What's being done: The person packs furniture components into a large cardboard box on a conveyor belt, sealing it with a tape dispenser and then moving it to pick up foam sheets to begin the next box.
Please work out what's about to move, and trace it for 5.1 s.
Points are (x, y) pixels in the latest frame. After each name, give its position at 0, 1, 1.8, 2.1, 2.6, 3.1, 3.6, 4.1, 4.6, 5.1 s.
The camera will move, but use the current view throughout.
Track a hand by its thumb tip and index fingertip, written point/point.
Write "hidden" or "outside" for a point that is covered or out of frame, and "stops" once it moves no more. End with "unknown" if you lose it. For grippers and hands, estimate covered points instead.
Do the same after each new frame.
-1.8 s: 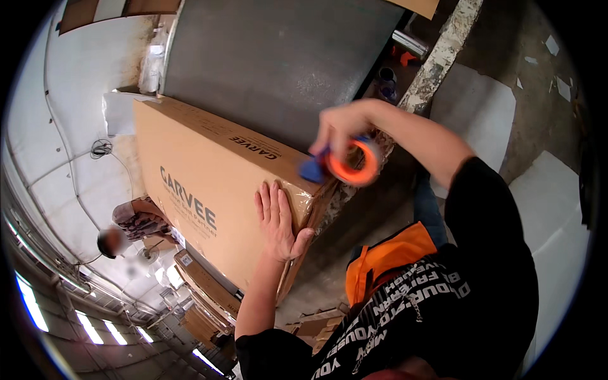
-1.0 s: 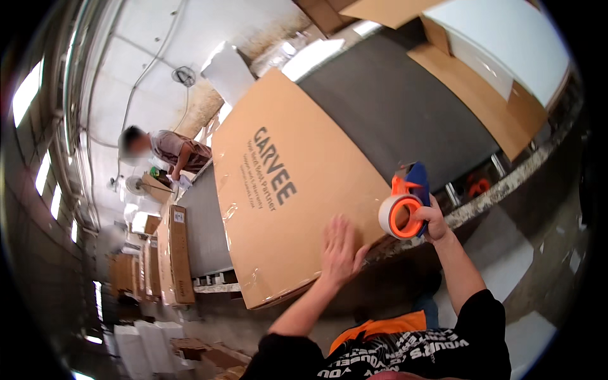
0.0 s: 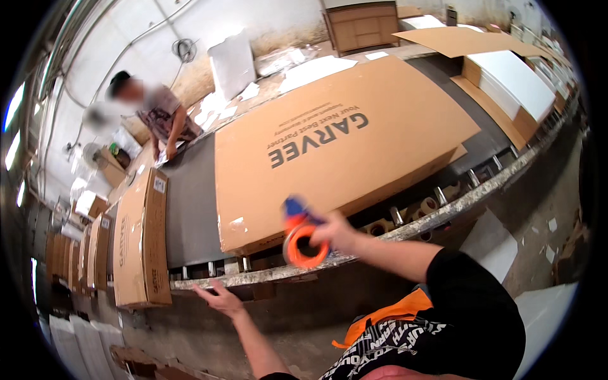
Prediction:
orange and blue tape dispenser: (304, 236) (219, 213) (219, 213) (219, 213) (219, 213) (219, 213) (219, 213) (219, 213) (219, 213) (302, 205)
large GARVEE cardboard box: (333, 157) (323, 147) (310, 173) (305, 180) (301, 212) (301, 220) (302, 212) (308, 211) (274, 209) (280, 210)
left hand: (210, 281)/(192, 283) (277, 224)/(260, 244) (309, 264)/(292, 246) (347, 251)/(309, 226) (295, 307)/(265, 266) (277, 292)/(266, 268) (318, 284)/(320, 257) (310, 289)/(300, 258) (347, 276)/(348, 242) (357, 279)/(369, 247)
right hand: (313, 242)/(293, 216) (421, 116)/(412, 126) (372, 146)/(391, 127) (376, 115)/(388, 119) (404, 189)/(412, 191) (419, 295)/(410, 284) (283, 191)/(283, 172) (389, 279)/(387, 272) (340, 225)/(349, 210) (308, 221)/(286, 210)

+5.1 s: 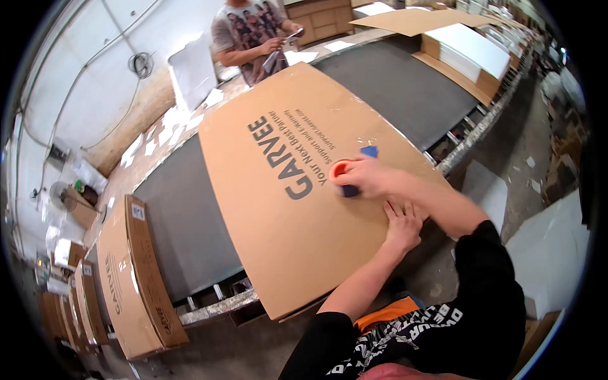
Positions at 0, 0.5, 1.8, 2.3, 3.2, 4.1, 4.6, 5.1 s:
orange and blue tape dispenser: (350, 173) (358, 172) (302, 224) (326, 306) (375, 272) (239, 284) (249, 328) (294, 309)
large GARVEE cardboard box: (313, 190) (310, 192) (317, 202) (311, 208) (352, 189) (295, 233) (296, 243) (306, 241)
left hand: (410, 236)/(411, 203) (395, 234)/(398, 201) (295, 296)/(276, 268) (292, 302)/(271, 276) (407, 240)/(415, 226) (275, 304)/(295, 301) (264, 311)/(294, 288) (262, 309)/(288, 295)
right hand: (360, 188)/(337, 181) (361, 175)/(369, 160) (311, 258)/(308, 231) (343, 313)/(338, 304) (383, 271)/(387, 252) (236, 298)/(242, 282) (251, 324)/(260, 314) (283, 324)/(292, 308)

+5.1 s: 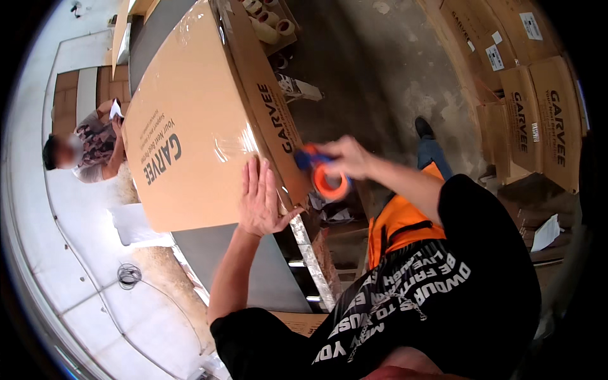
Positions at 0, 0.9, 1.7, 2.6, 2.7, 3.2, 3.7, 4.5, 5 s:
orange and blue tape dispenser: (323, 171) (326, 32) (292, 3) outside outside outside outside outside outside
large GARVEE cardboard box: (209, 133) (185, 100) (174, 87) (168, 106) (168, 103) hidden hidden (113, 34) (113, 34)
left hand: (301, 210)/(272, 170) (238, 27)/(214, 19) (226, 29)/(220, 36) (241, 44)/(216, 55) (236, 43)/(208, 61) outside outside outside outside
right hand: (339, 190)/(322, 174) (326, 37)/(314, 33) (297, 16)/(291, 31) outside outside outside outside outside outside

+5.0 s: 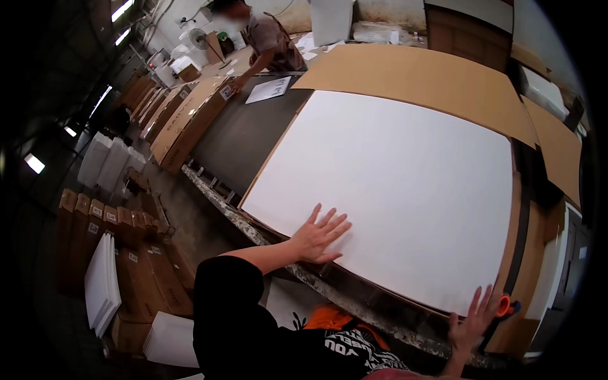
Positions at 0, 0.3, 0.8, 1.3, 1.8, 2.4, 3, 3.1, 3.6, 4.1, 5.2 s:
orange and blue tape dispenser: (506, 307) (506, 307) (506, 307) (506, 307) (506, 307) (506, 307) (506, 307) (506, 307) (502, 285) (508, 204) (395, 192)
large GARVEE cardboard box with white foam lining: (385, 195) (389, 189) (414, 189) (397, 183) (409, 181) (429, 176) (420, 197) (411, 191) (426, 193) (432, 186) (377, 181)
left hand: (339, 251)/(347, 222) (352, 245)/(358, 215) (392, 276)/(390, 240) (391, 278)/(385, 246) (392, 260)/(394, 228) (385, 278)/(412, 253) (367, 262)/(405, 240) (371, 263)/(406, 241) (383, 271)/(415, 244) (389, 267)/(420, 240) (328, 236)/(352, 208)
right hand: (463, 307)/(489, 287) (455, 291)/(480, 268) (509, 210)/(516, 202) (517, 113)/(519, 112) (502, 205)/(507, 200) (428, 282)/(443, 270) (447, 288)/(452, 287) (454, 276)/(458, 273) (490, 284)/(491, 295) (487, 223)/(496, 214) (383, 213)/(400, 203)

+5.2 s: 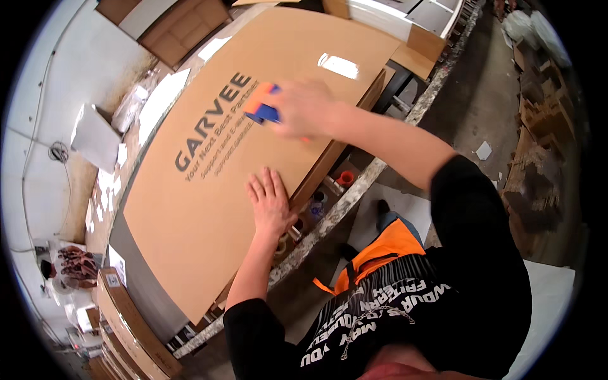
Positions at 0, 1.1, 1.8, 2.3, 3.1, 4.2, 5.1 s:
orange and blue tape dispenser: (269, 107) (256, 211) (253, 186) (253, 186) (253, 186) (186, 261) (197, 242)
large GARVEE cardboard box with white foam lining: (252, 157) (242, 171) (234, 187) (236, 221) (233, 207) (231, 194) (231, 198)
left hand: (293, 209)/(270, 173) (217, 294)/(185, 275) (190, 307)/(183, 292) (186, 316)/(179, 299) (220, 304)/(193, 288) (219, 303)/(204, 292) (231, 289)/(197, 268)
right hand: (285, 124)/(280, 108) (252, 212)/(246, 187) (251, 287)/(244, 279) (246, 290)/(235, 283) (232, 296)/(220, 290) (178, 268)/(168, 251) (193, 264)/(187, 250)

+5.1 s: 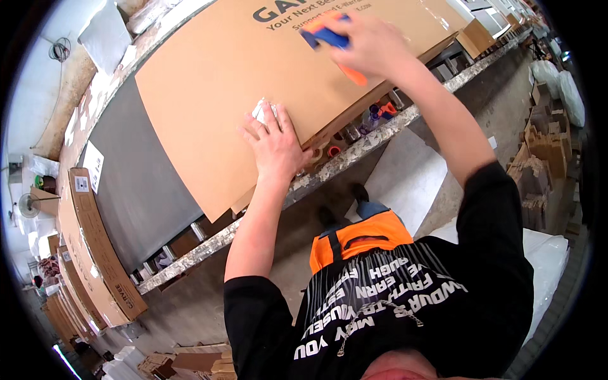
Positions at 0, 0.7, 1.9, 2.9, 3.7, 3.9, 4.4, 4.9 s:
orange and blue tape dispenser: (337, 46) (370, 139) (374, 99) (441, 44) (480, 55) (468, 55) (405, 18) (405, 18)
large GARVEE cardboard box with white foam lining: (280, 85) (289, 73) (289, 73) (289, 73) (289, 73) (281, 67) (287, 90) (282, 73)
left hand: (306, 151)/(275, 108) (316, 141)/(277, 105) (237, 190)/(234, 194) (244, 161)/(224, 159) (430, 50)/(414, 23) (405, 68)/(390, 31) (300, 156)/(252, 137) (204, 146)/(179, 114)
right hand: (336, 59)/(328, 44) (377, 156)/(370, 135) (403, 97)/(383, 102) (459, 57)/(446, 50) (477, 77)/(464, 70) (473, 53)/(455, 40) (410, 3)/(407, 7) (405, 55)/(410, 28)

